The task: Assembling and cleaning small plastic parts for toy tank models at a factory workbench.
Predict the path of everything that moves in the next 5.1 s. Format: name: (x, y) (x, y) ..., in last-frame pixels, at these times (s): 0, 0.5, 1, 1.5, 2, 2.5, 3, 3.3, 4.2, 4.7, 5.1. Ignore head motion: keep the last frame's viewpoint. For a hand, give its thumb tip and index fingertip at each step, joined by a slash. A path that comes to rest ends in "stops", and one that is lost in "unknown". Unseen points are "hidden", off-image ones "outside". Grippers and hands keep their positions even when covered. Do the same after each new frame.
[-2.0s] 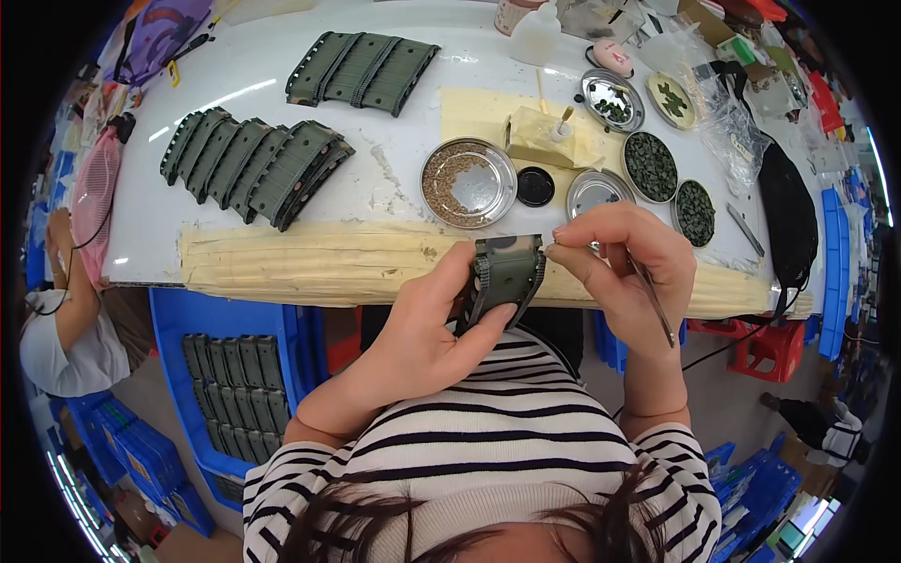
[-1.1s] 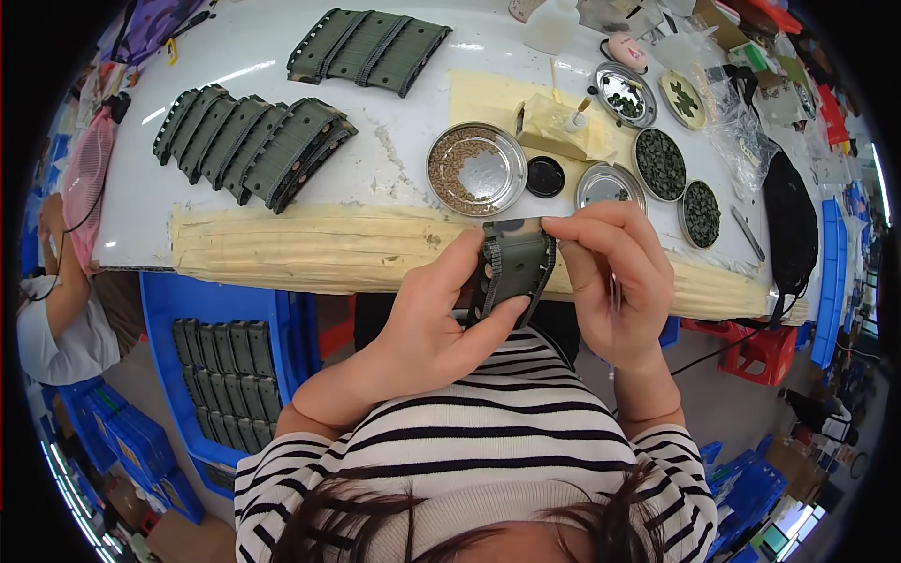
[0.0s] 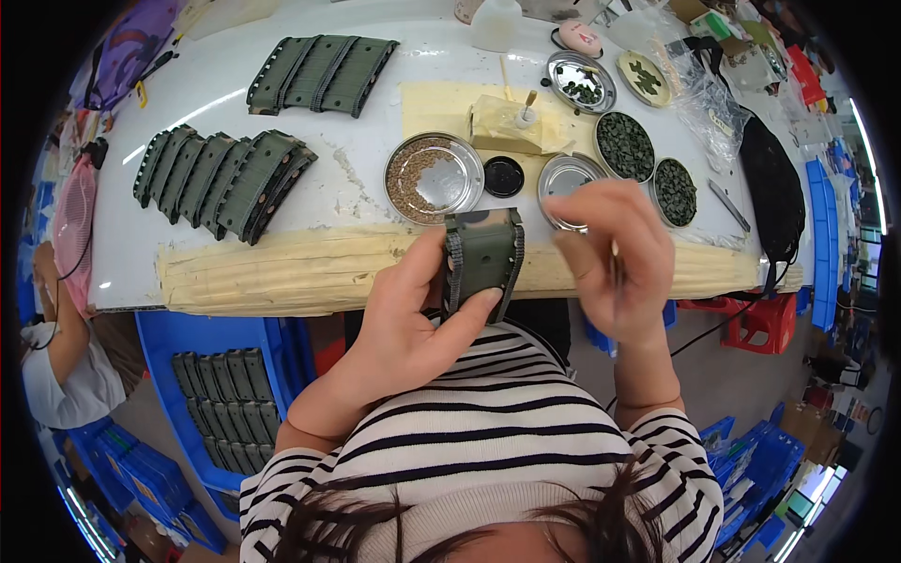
green camouflage toy tank hull: (483, 263) (477, 262) (472, 262) (471, 260) (471, 262) (466, 259) (439, 242) (427, 235) (462, 258) (466, 251) (473, 255)
metal tweezers: (617, 279) (699, 191) (686, 189) (711, 213) (726, 227) (659, 253) (604, 289) (549, 341) (535, 299) (540, 321) (542, 335)
small dark green plastic cap: hidden hidden hidden hidden hidden hidden (488, 246) (452, 260) (460, 210) (463, 210) hidden
left hand: (486, 300)/(479, 235) (486, 295)/(485, 216) (486, 296)/(484, 224) (487, 295)/(483, 224) (487, 294)/(485, 226) (476, 291)/(471, 216) (454, 266)/(431, 195) (441, 262)/(465, 263) (467, 281)/(428, 179) (469, 277)/(440, 181) (466, 284)/(451, 191)
right hand: (557, 225)/(559, 204) (684, 179)/(690, 174) (686, 189)/(688, 179) (692, 192)/(691, 178) (691, 197)/(695, 182) (567, 216)/(569, 191) (495, 259)/(493, 229) (469, 280)/(462, 255) (479, 220)/(485, 202) (487, 235)/(483, 209) (484, 251)/(482, 220)

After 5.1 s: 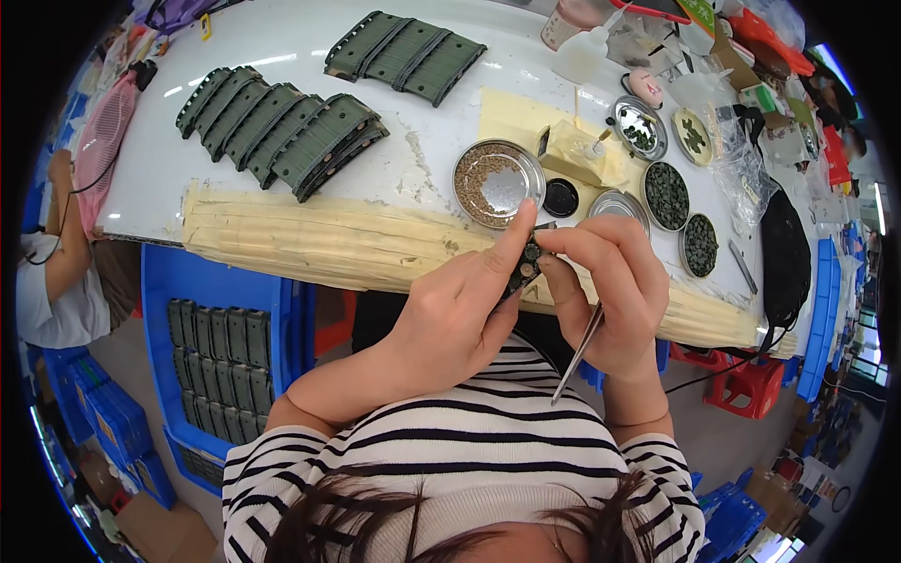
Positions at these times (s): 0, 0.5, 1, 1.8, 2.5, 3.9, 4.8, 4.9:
green camouflage toy tank hull: (527, 262) (520, 231) (515, 246) (520, 255) (526, 221) (524, 221) (381, 199) (321, 163)
metal tweezers: (581, 345) (646, 202) (718, 268) (699, 242) (689, 249) (622, 188) (659, 254) (653, 258)
thin glue applicator needle: (602, 137) (602, 137) (640, 175) (615, 182) (646, 155) (601, 143) stops
left hand: (509, 288)/(526, 198) (519, 248)/(528, 192) (493, 189)/(556, 197) (500, 196)/(561, 209) (528, 252)/(523, 167) (490, 244)/(524, 192) (412, 226)/(368, 152) (342, 183)/(301, 118)
right hand: (540, 260)/(552, 231) (620, 158)/(626, 135) (657, 169)/(660, 163) (644, 181)/(628, 171) (647, 157)/(652, 160) (605, 145)/(613, 140) (610, 198)/(617, 186) (610, 201)/(615, 190)

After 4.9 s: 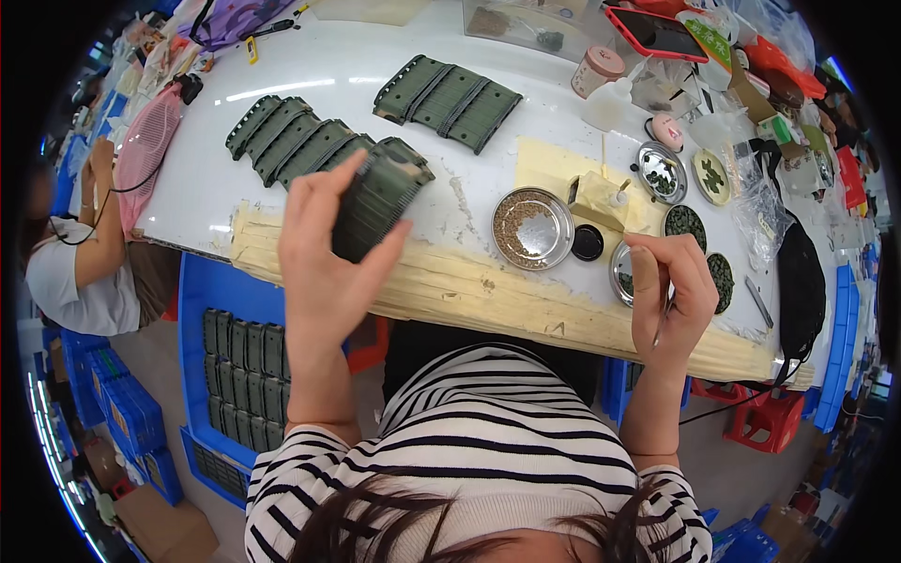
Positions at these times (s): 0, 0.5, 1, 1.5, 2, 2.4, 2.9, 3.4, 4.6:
green camouflage toy tank hull: (374, 204) (316, 153) (315, 163) stops
green camouflage toy tank hull: (405, 87) (405, 87) (403, 88) (406, 107) (536, 375) (536, 331) (499, 285) (521, 291) (550, 293)
metal tweezers: (666, 298) (661, 301) (665, 327) (596, 337) (631, 390) (648, 369) (687, 306) (674, 279) (652, 335)
tiny green plastic pin: hidden hidden hidden hidden hidden hidden hidden (620, 267) (560, 299)
left hand: (391, 222)/(355, 160) (327, 170)/(309, 124) (400, 78)/(382, 85) (402, 134)/(403, 91) (487, 394)/(542, 335) (509, 377)/(546, 284) (515, 283)/(516, 238) (525, 288)/(530, 257) (540, 271)/(554, 291)
right hand: (629, 247)/(634, 236) (629, 250)/(632, 241) (632, 268)/(638, 260) (538, 297)/(550, 255) (575, 379)/(572, 350) (569, 352)/(578, 329) (677, 273)/(653, 271) (646, 267)/(641, 265) (615, 320)/(595, 301)

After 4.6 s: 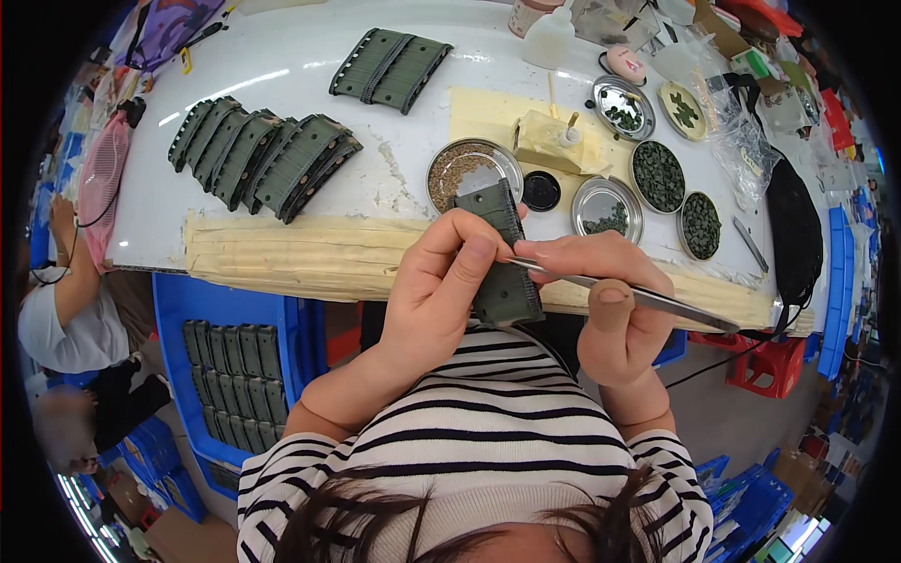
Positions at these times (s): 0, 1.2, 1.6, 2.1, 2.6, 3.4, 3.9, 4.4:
green camouflage toy tank hull: (500, 253) (485, 241) (453, 244) (443, 247) stops
metal tweezers: (622, 293) (611, 283) (634, 227) (623, 225) (622, 304) (613, 297) (613, 300) (608, 312)
tiny green plastic pin: (503, 259) (496, 241) (550, 192) (548, 196) (510, 259) stops
left hand: (480, 230)/(503, 250) (471, 235)/(492, 235) (471, 257)/(451, 174) (422, 236)/(443, 186) (419, 218)/(436, 182) (422, 213)/(441, 188) (423, 210)/(445, 191) (429, 218)/(446, 190)
right hand: (573, 278)/(546, 257) (565, 265)/(538, 241) (601, 204)/(580, 198) (577, 201)/(567, 199) (585, 304)/(553, 272) (559, 290)/(538, 266) (550, 299)/(534, 270) (540, 305)/(531, 274)

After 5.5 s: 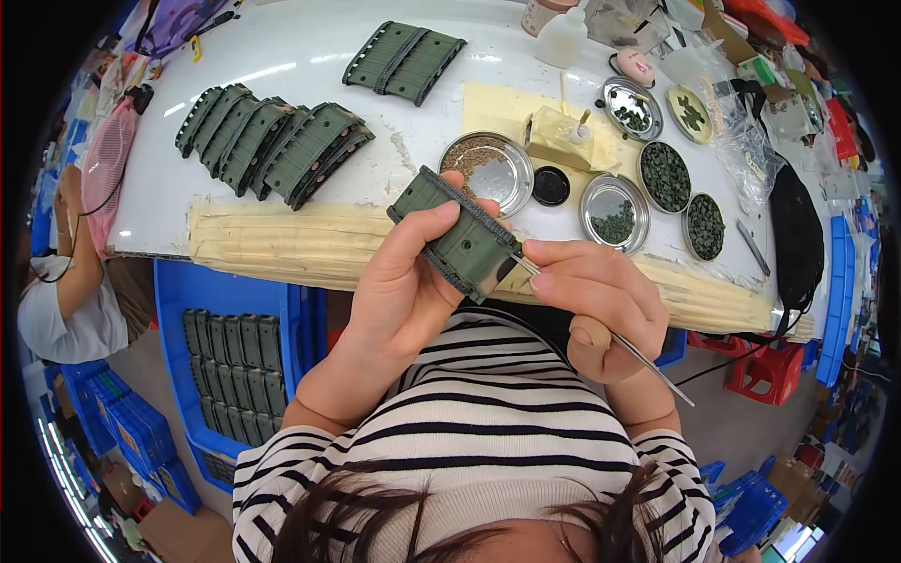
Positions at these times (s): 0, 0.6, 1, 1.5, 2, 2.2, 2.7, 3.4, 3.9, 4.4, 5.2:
green camouflage toy tank hull: (455, 234) (453, 231) (456, 229) (457, 229) (457, 229) (455, 228) (426, 171) (381, 180) (379, 193) (389, 200) (463, 211)
metal tweezers: (605, 329) (601, 326) (597, 328) (593, 331) (589, 329) (590, 326) (671, 304) (614, 219) (549, 173) (570, 175) (602, 238)
tiny brown plastic pin: hidden hidden hidden hidden hidden hidden hidden hidden hidden (481, 165) (478, 213)
left hand: (433, 209)/(458, 178) (432, 208)/(456, 174) (436, 207)/(458, 169) (436, 204)/(449, 170) (438, 204)/(448, 172) (436, 204)/(445, 171) (344, 153)/(443, 131) (343, 171)/(381, 130) (381, 191)/(373, 141) (382, 181)/(404, 174) (466, 188)/(477, 221)
right hand: (540, 318)/(541, 277) (549, 313)/(543, 277) (549, 350)/(546, 276) (546, 315)/(541, 273) (550, 309)/(542, 266) (555, 313)/(541, 265) (700, 343)/(625, 251) (558, 202)/(545, 198) (502, 173)/(498, 170) (518, 167)/(504, 162) (547, 223)/(521, 211)

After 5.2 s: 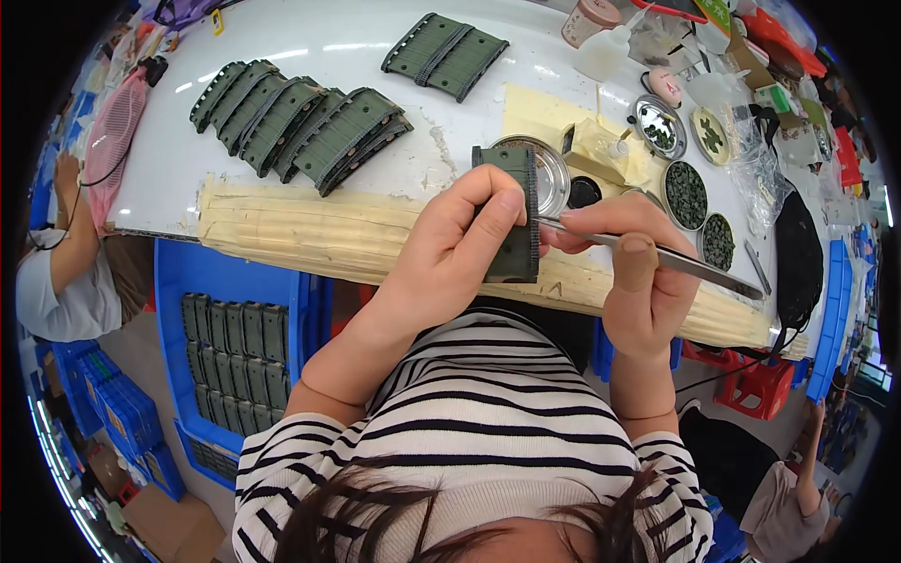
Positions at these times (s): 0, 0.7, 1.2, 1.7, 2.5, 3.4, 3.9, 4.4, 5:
green camouflage toy tank hull: (510, 214) (525, 241) (522, 241) (484, 208) (477, 199) (483, 202) (489, 204) (492, 203) (482, 150)
metal tweezers: (648, 253) (642, 268) (644, 263) (658, 231) (643, 310) (624, 304) (613, 329) (614, 332) (686, 315)
tiny brown plastic pin: (532, 218) (534, 221) (535, 225) (586, 198) (540, 255) (530, 248) (527, 255) (529, 258) hidden
left hand: (516, 191)/(521, 225) (517, 189)/(530, 228) (517, 201)/(549, 218) (487, 215)/(485, 145) (470, 181)/(478, 156) (478, 180)/(489, 165) (483, 181)/(495, 162) (486, 181)/(499, 160) (410, 128)/(503, 131)
right hand: (598, 235)/(573, 220) (581, 261)/(571, 226) (596, 246)/(572, 226) (633, 206)/(611, 203) (603, 293)/(580, 272) (565, 290)/(555, 261) (544, 330)/(548, 278) (570, 321)/(552, 277) (710, 336)/(629, 265)

